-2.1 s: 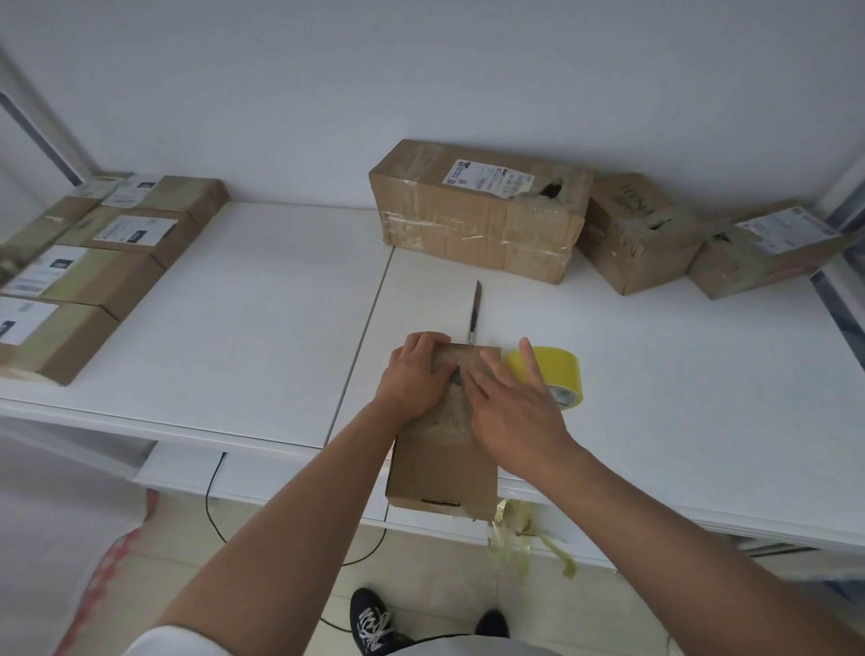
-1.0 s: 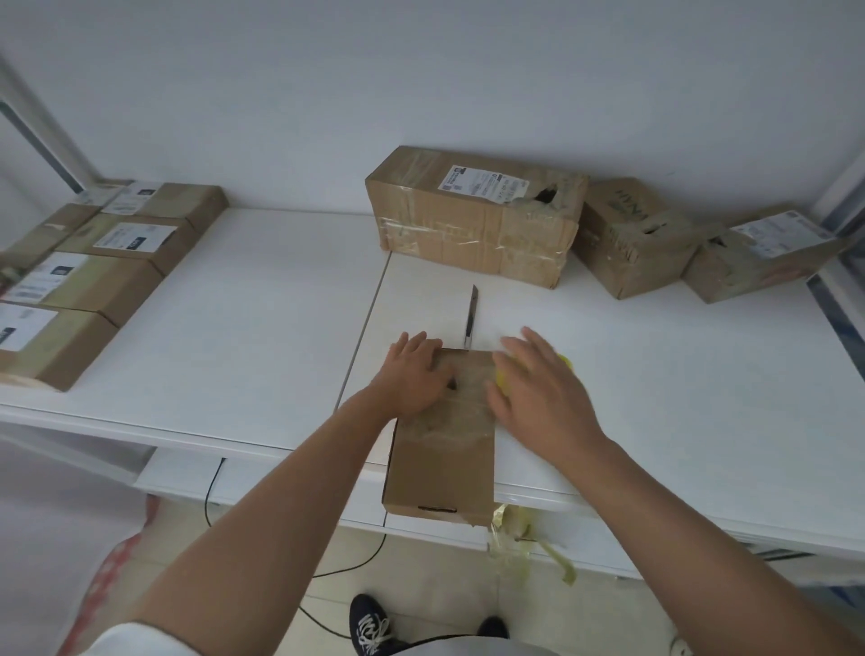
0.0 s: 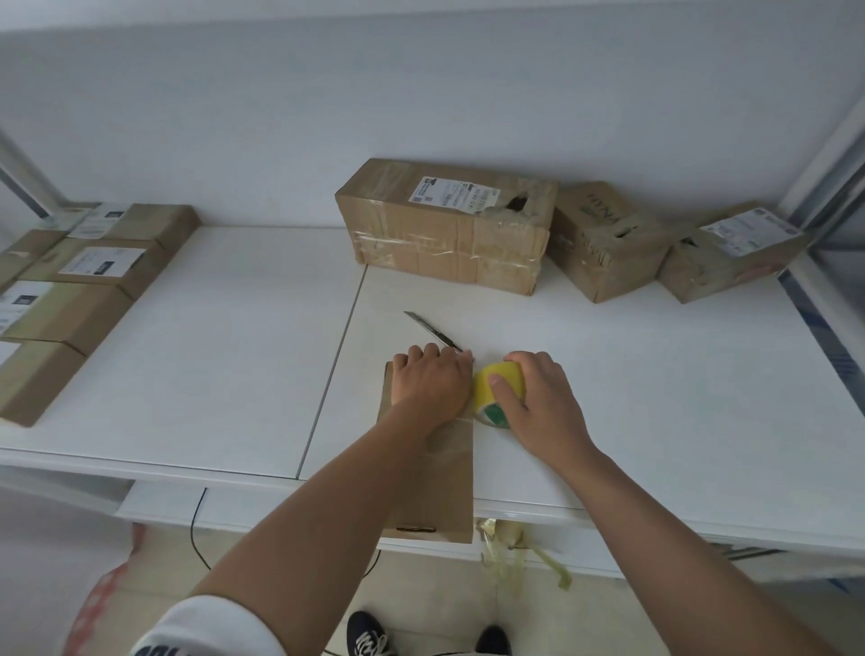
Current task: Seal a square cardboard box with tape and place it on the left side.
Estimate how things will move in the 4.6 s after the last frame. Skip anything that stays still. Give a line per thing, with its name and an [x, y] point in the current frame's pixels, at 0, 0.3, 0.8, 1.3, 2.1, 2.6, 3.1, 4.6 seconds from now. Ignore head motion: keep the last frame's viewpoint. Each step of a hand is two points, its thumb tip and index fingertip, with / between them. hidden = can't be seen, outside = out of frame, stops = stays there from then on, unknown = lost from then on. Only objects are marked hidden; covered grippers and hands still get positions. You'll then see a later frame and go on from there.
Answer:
small flat cardboard box: [431, 452] [432, 453] [431, 453] [431, 451] [429, 452] [428, 451] [395, 435] [374, 437]
yellow tape roll: [500, 392] [501, 393] [508, 395] [533, 396] [531, 395] [535, 395] [473, 366] [442, 367]
left hand: [460, 354]/[446, 365] [467, 351]/[443, 363] [464, 349]/[442, 367] [480, 360]/[437, 360] [477, 355]/[441, 356] [468, 359]/[443, 369] [414, 326]/[428, 348] [391, 325]/[384, 344]
right hand: [495, 377]/[505, 366] [493, 380]/[505, 367] [515, 362]/[529, 389] [515, 370]/[553, 385] [515, 369]/[543, 382] [524, 367]/[546, 384] [461, 384]/[480, 327] [447, 387]/[459, 368]

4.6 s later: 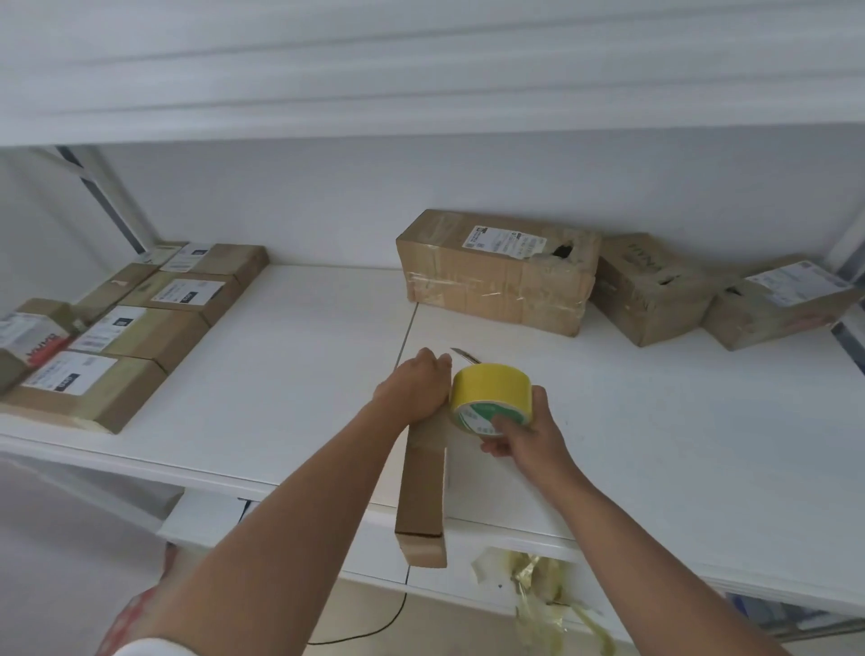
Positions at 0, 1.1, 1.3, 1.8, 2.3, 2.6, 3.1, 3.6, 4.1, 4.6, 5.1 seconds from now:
small flat cardboard box: [426, 463] [476, 485] [471, 483] [473, 483] [476, 483] [473, 481] [472, 481] [473, 482] stops
yellow tape roll: [491, 399] [472, 406] [469, 405] [511, 411] [510, 410] [567, 425] [564, 432] stops
left hand: [446, 356]/[438, 374] [426, 383]/[449, 399] [438, 435]/[451, 394] [470, 464]/[447, 387] [503, 468]/[455, 384] [504, 467]/[455, 384] [503, 467]/[454, 384] [503, 407]/[471, 396] [495, 386]/[476, 392] [525, 397]/[485, 400] [522, 395]/[490, 404]
right hand: [496, 418]/[509, 400] [479, 418]/[503, 395] [479, 417]/[502, 391] [531, 426]/[537, 395] [525, 422]/[539, 409] [594, 429]/[592, 415] [594, 439]/[589, 419] [586, 440]/[583, 420] [585, 443]/[585, 423] [577, 445]/[582, 424] [575, 445]/[580, 419]

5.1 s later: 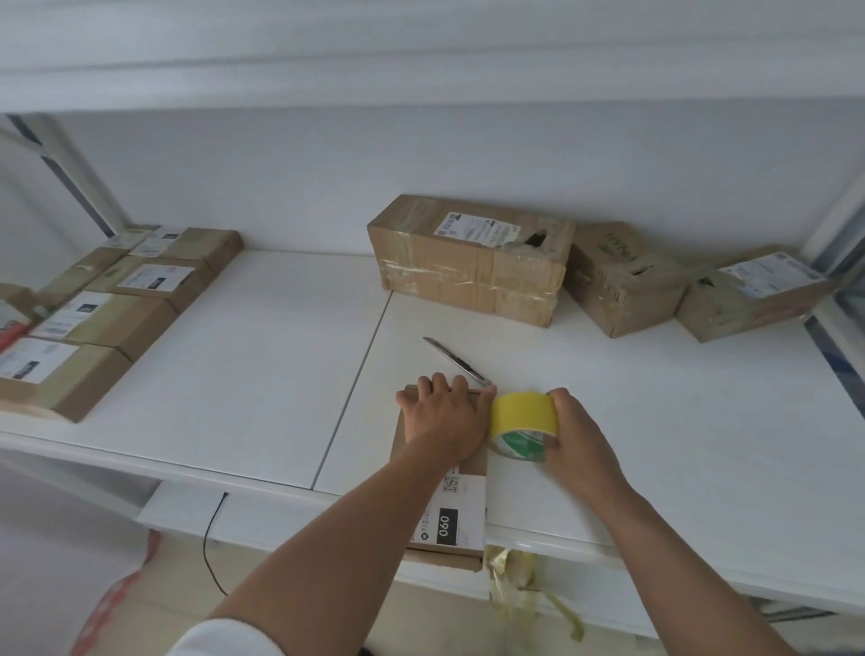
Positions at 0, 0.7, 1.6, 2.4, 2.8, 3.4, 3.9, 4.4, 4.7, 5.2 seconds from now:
small flat cardboard box: [442, 476] [443, 475] [413, 464] [403, 460] [394, 462] [381, 458] [383, 452] [386, 455] [384, 455] [357, 458]
yellow tape roll: [523, 426] [527, 427] [477, 382] [435, 363] [430, 361] [452, 368] [460, 387] [461, 396] [455, 397] [386, 376]
left hand: [486, 386]/[457, 395] [474, 382]/[455, 390] [434, 370]/[438, 357] [407, 362]/[420, 367] [414, 415]/[426, 370] [410, 415]/[410, 354] [401, 342]/[405, 361] [415, 336]/[412, 366] [420, 332]/[407, 368] [342, 322]/[363, 362]
right hand: [538, 437]/[544, 411] [547, 441]/[548, 396] [469, 398]/[484, 380] [435, 385]/[438, 372] [435, 380]/[436, 361] [475, 382]/[475, 363] [463, 402]/[469, 387] [448, 411]/[458, 404] [443, 410]/[453, 405] [379, 386]/[398, 383]

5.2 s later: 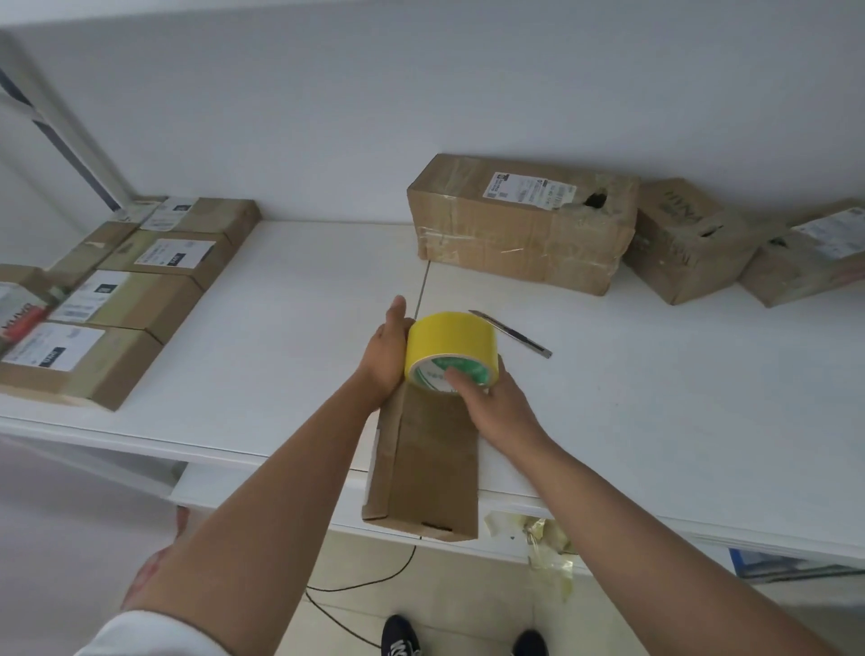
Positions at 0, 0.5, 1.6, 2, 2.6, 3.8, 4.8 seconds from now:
yellow tape roll: [451, 353] [429, 360] [461, 366] [494, 369] [495, 366] [524, 394] [523, 395]
left hand: [402, 296]/[425, 339] [393, 372]/[398, 350] [453, 409]/[415, 328] [454, 405]/[415, 330] [463, 405]/[422, 334] [451, 344]/[435, 357] [459, 347]/[455, 357]
right hand: [448, 365]/[461, 359] [439, 364]/[459, 346] [452, 380]/[470, 370] [515, 384]/[523, 361] [509, 381]/[511, 369] [542, 407]/[549, 394] [540, 405]/[546, 392]

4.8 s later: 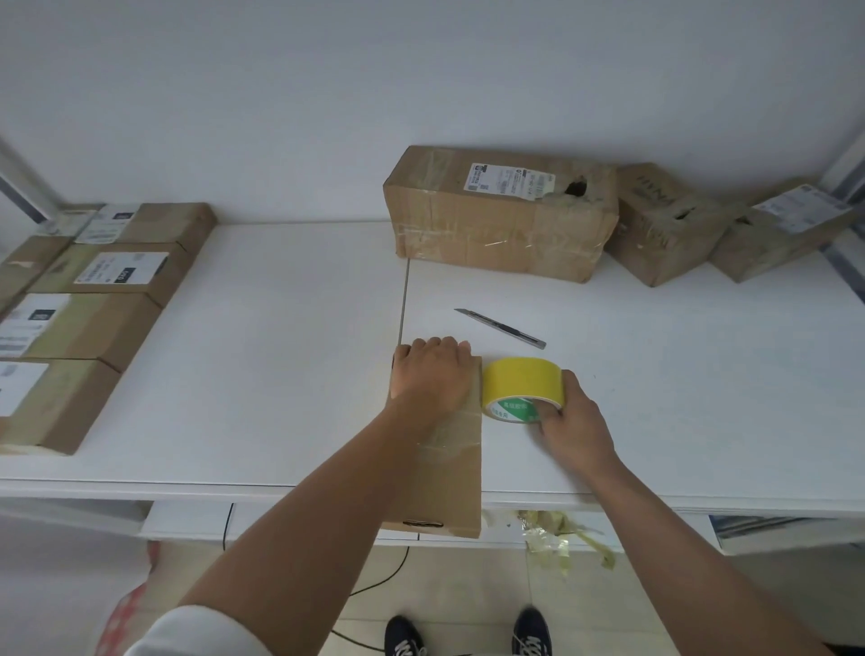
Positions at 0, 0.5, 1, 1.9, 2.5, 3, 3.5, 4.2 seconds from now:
small flat cardboard box: [437, 445] [437, 445] [433, 443] [488, 436] [476, 432] [472, 434] [465, 434] [437, 441]
yellow tape roll: [522, 390] [522, 388] [522, 388] [491, 331] [528, 336] [522, 338] [528, 356] [469, 360]
left hand: [453, 347]/[449, 358] [462, 350]/[464, 364] [454, 351]/[443, 353] [490, 343]/[491, 346] [454, 317]/[484, 344] [456, 313]/[462, 339] [467, 313]/[461, 336] [402, 307]/[424, 343]
right hand: [541, 399]/[544, 384] [541, 398]/[545, 384] [539, 397]/[544, 382] [475, 353]/[482, 344] [527, 349]/[517, 346] [513, 354]/[512, 341] [529, 369]/[537, 360] [465, 376]/[462, 400]

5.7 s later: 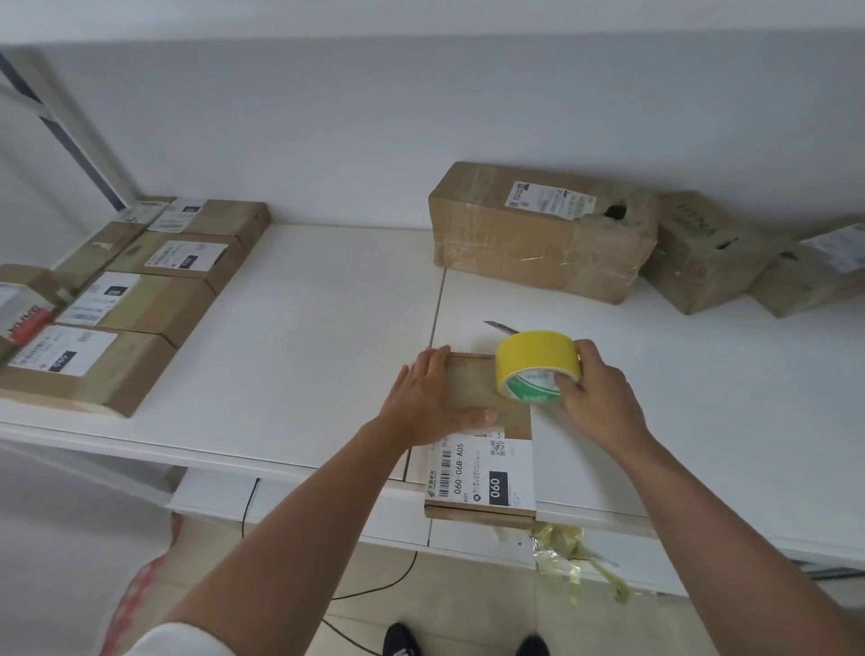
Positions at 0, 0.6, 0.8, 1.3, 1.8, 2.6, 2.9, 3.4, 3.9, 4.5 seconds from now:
small flat cardboard box: [480, 437] [484, 438] [483, 439] [482, 437] [489, 438] [479, 442] [474, 445] [471, 446] [463, 445] [463, 446]
yellow tape roll: [538, 367] [536, 367] [577, 382] [573, 388] [568, 389] [637, 401] [645, 408] [637, 410] [629, 412] [629, 412]
thin metal knife: [503, 327] [503, 327] [503, 327] [503, 327] [503, 327] [503, 327] [503, 327] [509, 330] [527, 325] [527, 337]
left hand: [495, 414]/[445, 342] [527, 409]/[463, 331] [522, 409]/[465, 332] [523, 409]/[469, 337] [529, 354]/[476, 338] [541, 366]/[493, 353] [535, 368]/[483, 350] [517, 360]/[482, 349] [503, 361]/[473, 351] [486, 359]/[467, 357]
right hand: [561, 374]/[565, 356] [546, 377]/[546, 369] [598, 388]/[601, 371] [601, 400]/[609, 377] [598, 399]/[606, 369] [661, 409]/[641, 349] [643, 413]/[630, 353] [518, 331]/[519, 320] [532, 311]/[526, 317] [533, 331]/[525, 352]

